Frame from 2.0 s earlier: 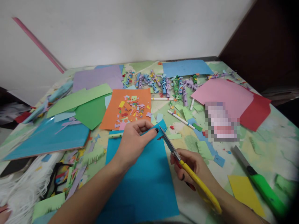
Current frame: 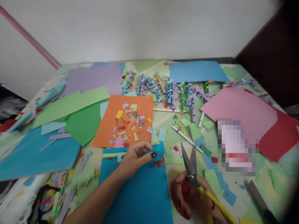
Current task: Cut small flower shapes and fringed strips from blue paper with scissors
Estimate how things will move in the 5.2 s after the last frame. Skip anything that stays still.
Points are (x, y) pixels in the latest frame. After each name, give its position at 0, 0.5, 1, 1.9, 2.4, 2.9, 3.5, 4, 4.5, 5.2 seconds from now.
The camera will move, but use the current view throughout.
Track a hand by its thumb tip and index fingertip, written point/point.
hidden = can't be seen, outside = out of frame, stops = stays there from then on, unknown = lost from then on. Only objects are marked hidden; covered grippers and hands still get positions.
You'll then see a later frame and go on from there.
scissors with red and yellow handles: (196, 185) (198, 195) outside (213, 216) outside outside hidden outside (204, 192) hidden
fringed blue paper strip: (157, 151) (163, 151) (167, 153) (170, 153) (172, 153) (152, 161) (140, 195) (144, 202) (156, 196) (156, 196)
left hand: (156, 152)/(154, 155) (160, 162)/(157, 159) (172, 167)/(172, 157) (172, 173)/(175, 164) (168, 167)/(167, 155) (149, 180)/(148, 166) outside/(124, 219) outside (147, 146)/(147, 141) (150, 153)/(151, 144)
right hand: (212, 205)/(176, 182) (197, 194)/(182, 190) (197, 193)/(186, 194) (192, 174)/(183, 162) (197, 177)/(183, 169) (203, 212)/(186, 192) unknown

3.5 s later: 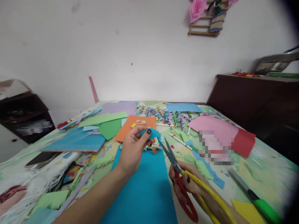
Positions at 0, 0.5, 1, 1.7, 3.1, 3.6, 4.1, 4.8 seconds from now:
scissors with red and yellow handles: (183, 175) (206, 159) (194, 171) (199, 175) stops
fringed blue paper strip: (152, 134) (154, 136) (158, 178) stops
green paper stick decorated with flowers: (148, 149) (148, 149) (148, 149) (148, 149) (148, 149) (148, 149) (148, 149) (138, 138)
small lilac paper butterfly cutout: hidden hidden hidden hidden (164, 162) (160, 166) (180, 151) (200, 145)
left hand: (152, 130)/(148, 129) (148, 135)/(147, 137) (153, 136)/(153, 136) (156, 129)/(156, 129) unknown
right hand: (183, 178)/(174, 177) (190, 151)/(196, 154) (196, 177)/(192, 167) (185, 154)/(181, 149) (170, 160)/(170, 163) (164, 162)/(165, 167) (182, 149)/(183, 151) (203, 144)/(207, 145)

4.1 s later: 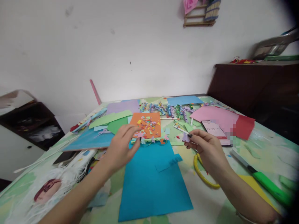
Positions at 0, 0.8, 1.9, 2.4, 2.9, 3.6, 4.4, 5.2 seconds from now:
green paper stick decorated with flowers: (149, 141) (148, 131) (110, 75) (90, 74) (66, 74) (157, 133) (163, 141) (141, 129)
small lilac paper butterfly cutout: (186, 138) (201, 132) hidden hidden hidden (168, 148) (167, 150) (161, 161)
right hand: (188, 135)/(188, 137) (205, 130)/(209, 130) (164, 147)/(162, 147) (161, 152)/(159, 147) (163, 147)/(159, 150) (170, 147)/(170, 146) (168, 149)/(169, 149) (185, 149)/(184, 150)

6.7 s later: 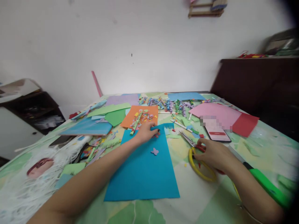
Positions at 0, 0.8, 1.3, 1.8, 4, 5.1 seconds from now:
scissors with red and yellow handles: (197, 151) (191, 139) (199, 128) (196, 105) (189, 144) (198, 134)
fringed blue paper strip: (163, 128) (109, 112) (86, 96) (75, 99) (149, 146) (134, 125)
left hand: (160, 130)/(159, 131) (135, 118)/(135, 121) (89, 100)/(90, 103) (101, 107)/(103, 109) (153, 154)/(152, 155) (137, 128)/(137, 131)
right hand: (198, 155)/(198, 148) (184, 139)/(186, 129) (202, 115)/(188, 124) (185, 101)/(182, 98) (206, 132)/(168, 145) unknown

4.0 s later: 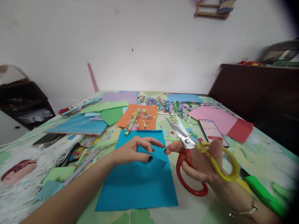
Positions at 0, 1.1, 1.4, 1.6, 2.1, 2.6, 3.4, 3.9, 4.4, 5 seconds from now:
scissors with red and yellow handles: (195, 152) (203, 141) (205, 139) (182, 151) (175, 160) (175, 161) (175, 162) (174, 161) stops
fringed blue paper strip: (158, 160) (141, 131) (139, 127) (145, 122) (147, 131) (149, 134) stops
left hand: (154, 160)/(152, 161) (136, 129)/(136, 132) (141, 126)/(142, 128) (144, 126)/(146, 126) (150, 132)/(151, 136) (152, 137)/(155, 142) (152, 137)/(153, 143) (151, 136)/(153, 142) (151, 136)/(152, 141) (151, 136)/(154, 144)

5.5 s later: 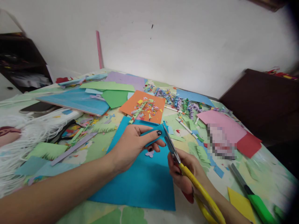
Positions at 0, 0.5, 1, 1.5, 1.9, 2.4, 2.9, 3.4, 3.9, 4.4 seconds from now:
right hand: (168, 176)/(173, 169) (174, 184)/(174, 168) (172, 181)/(173, 168) (170, 180)/(173, 170) (174, 183)/(173, 169) (180, 183)/(173, 168) (190, 186)/(173, 170) (177, 182)/(172, 170) (174, 181)/(170, 169) (185, 187)/(173, 170)

